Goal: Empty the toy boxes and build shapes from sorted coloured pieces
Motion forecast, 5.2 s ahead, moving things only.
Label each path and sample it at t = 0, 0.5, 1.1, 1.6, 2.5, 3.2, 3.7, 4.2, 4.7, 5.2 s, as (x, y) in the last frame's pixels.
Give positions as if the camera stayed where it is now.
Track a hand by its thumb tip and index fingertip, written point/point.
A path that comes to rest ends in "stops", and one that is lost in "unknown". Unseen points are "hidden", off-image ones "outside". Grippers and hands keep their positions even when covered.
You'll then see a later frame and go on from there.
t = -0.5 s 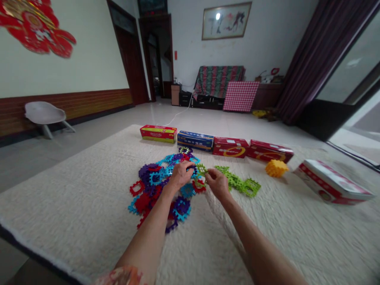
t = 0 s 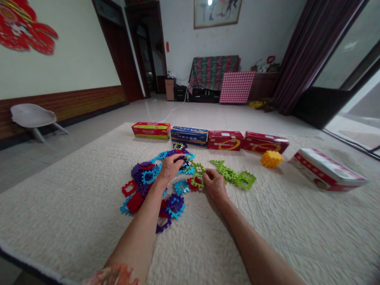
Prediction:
green toothed tile: (199, 169) (199, 169) (222, 160) (229, 156) (221, 157) (221, 157) (221, 157) (222, 156) hidden hidden
green toothed tile: (179, 146) (179, 146) (179, 146) (179, 146) (180, 142) (218, 161) hidden hidden hidden hidden
purple toothed tile: (182, 163) (190, 168) (176, 163) hidden hidden hidden hidden hidden hidden hidden
left hand: (184, 162)/(187, 157) (191, 168)/(194, 163) (175, 163)/(177, 159) (174, 161)/(177, 158) (181, 137)/(180, 140) (220, 161)/(216, 156) (207, 162)/(208, 159) (223, 155)/(223, 152) (233, 159)/(235, 157) (230, 153)/(230, 152)
right hand: (203, 174)/(201, 173) (203, 170)/(201, 170) (221, 164)/(220, 162) (217, 170)/(214, 161) (201, 177)/(195, 174) (234, 182)/(241, 170) (231, 184)/(237, 172) (244, 179)/(246, 169) (238, 168)/(238, 158) (239, 170)/(237, 171)

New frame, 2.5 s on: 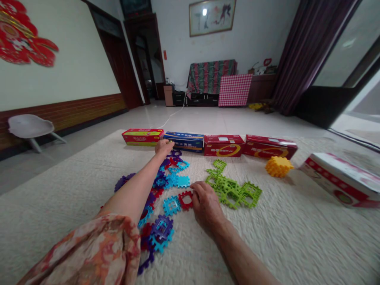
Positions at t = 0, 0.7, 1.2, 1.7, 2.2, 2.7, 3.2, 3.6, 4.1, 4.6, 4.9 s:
green toothed tile: (173, 150) (215, 171) hidden hidden hidden hidden hidden hidden hidden hidden hidden
green lattice tile: hidden hidden hidden hidden hidden hidden hidden (242, 174) (251, 175) (280, 182) (286, 186)
left hand: (174, 144)/(173, 147) (218, 171)/(213, 165) (202, 172)/(204, 169) (221, 163)/(221, 159) (233, 168)/(236, 165) (229, 161)/(229, 159) stops
right hand: (195, 192)/(187, 188) (234, 197)/(243, 182) (231, 200)/(238, 184) (247, 193)/(248, 180) (239, 178)/(239, 166) (241, 182)/(238, 182) (241, 190)/(237, 181) (243, 180)/(239, 179) (245, 181)/(246, 172) (279, 191)/(270, 178) (293, 196)/(275, 183)

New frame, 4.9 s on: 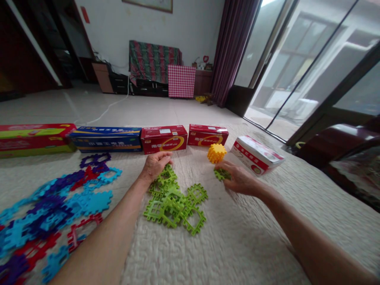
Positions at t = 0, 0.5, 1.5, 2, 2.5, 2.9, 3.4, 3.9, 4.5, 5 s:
green toothed frame tile: (197, 194) (197, 195) (213, 177) (219, 175) (219, 175) (219, 175) (219, 175) hidden hidden hidden
green toothed frame tile: (194, 220) (194, 220) (194, 220) (194, 220) (193, 216) (197, 204) (198, 186) (214, 177) (222, 173) (223, 173)
right hand: (228, 179)/(214, 170) (210, 198)/(194, 191) (213, 184)/(206, 170) (210, 186)/(203, 176) (194, 232)/(185, 201) (202, 213)/(191, 201) (200, 188)/(197, 175) (213, 184)/(206, 170) (227, 182)/(214, 167) (226, 181)/(212, 165)

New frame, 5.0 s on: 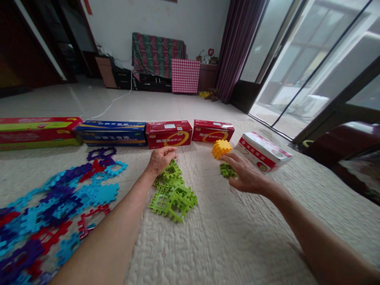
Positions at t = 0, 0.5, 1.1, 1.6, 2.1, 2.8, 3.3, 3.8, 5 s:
green toothed frame tile: (177, 207) (178, 208) (192, 187) (203, 184) (229, 166) (228, 168) (228, 168) (228, 168) hidden
green toothed frame tile: hidden hidden hidden (186, 200) (186, 200) (187, 199) (196, 184) (202, 189) (229, 167)
right hand: (231, 177)/(217, 161) (194, 220)/(171, 208) (200, 193)/(187, 188) (210, 192)/(196, 178) (231, 172)/(221, 161) (190, 211)/(181, 192) (197, 194)/(193, 181) (212, 195)/(192, 184) (189, 211)/(174, 196)

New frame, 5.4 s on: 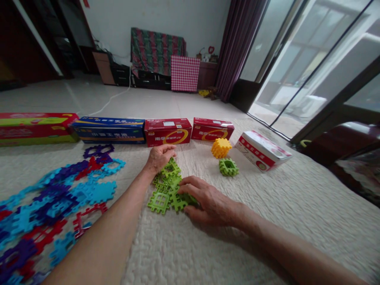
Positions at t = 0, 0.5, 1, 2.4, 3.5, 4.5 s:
green lattice tile: (180, 198) (186, 192) (190, 186) (226, 165) (224, 167) (230, 164)
green window tile: hidden (187, 199) (187, 199) (187, 199) (187, 199) (196, 188)
right hand: (189, 208)/(177, 196) (200, 197)/(185, 184) (200, 194)/(187, 180) (227, 176)/(213, 163) (221, 174)/(216, 172) (199, 188)/(195, 177)

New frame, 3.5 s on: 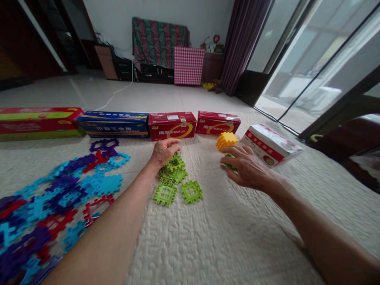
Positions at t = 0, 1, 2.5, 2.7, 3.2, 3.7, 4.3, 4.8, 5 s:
green window tile: (191, 192) (201, 182) (237, 158) stops
green toothed tile: (175, 162) (175, 162) (175, 162) (175, 162) (183, 166) (197, 171) (201, 171) stops
left hand: (180, 145)/(181, 143) (181, 145)/(181, 143) (175, 142)/(176, 139) (174, 142)/(174, 138) (177, 161)/(184, 155) (188, 160)/(193, 157) (194, 164)/(199, 162) stops
right hand: (226, 168)/(221, 167) (205, 182)/(200, 171) (208, 179)/(199, 172) (211, 178)/(203, 174) (213, 178)/(203, 176) (212, 176)/(206, 172) (211, 176)/(205, 168) (211, 178)/(203, 171) (211, 178)/(202, 171)

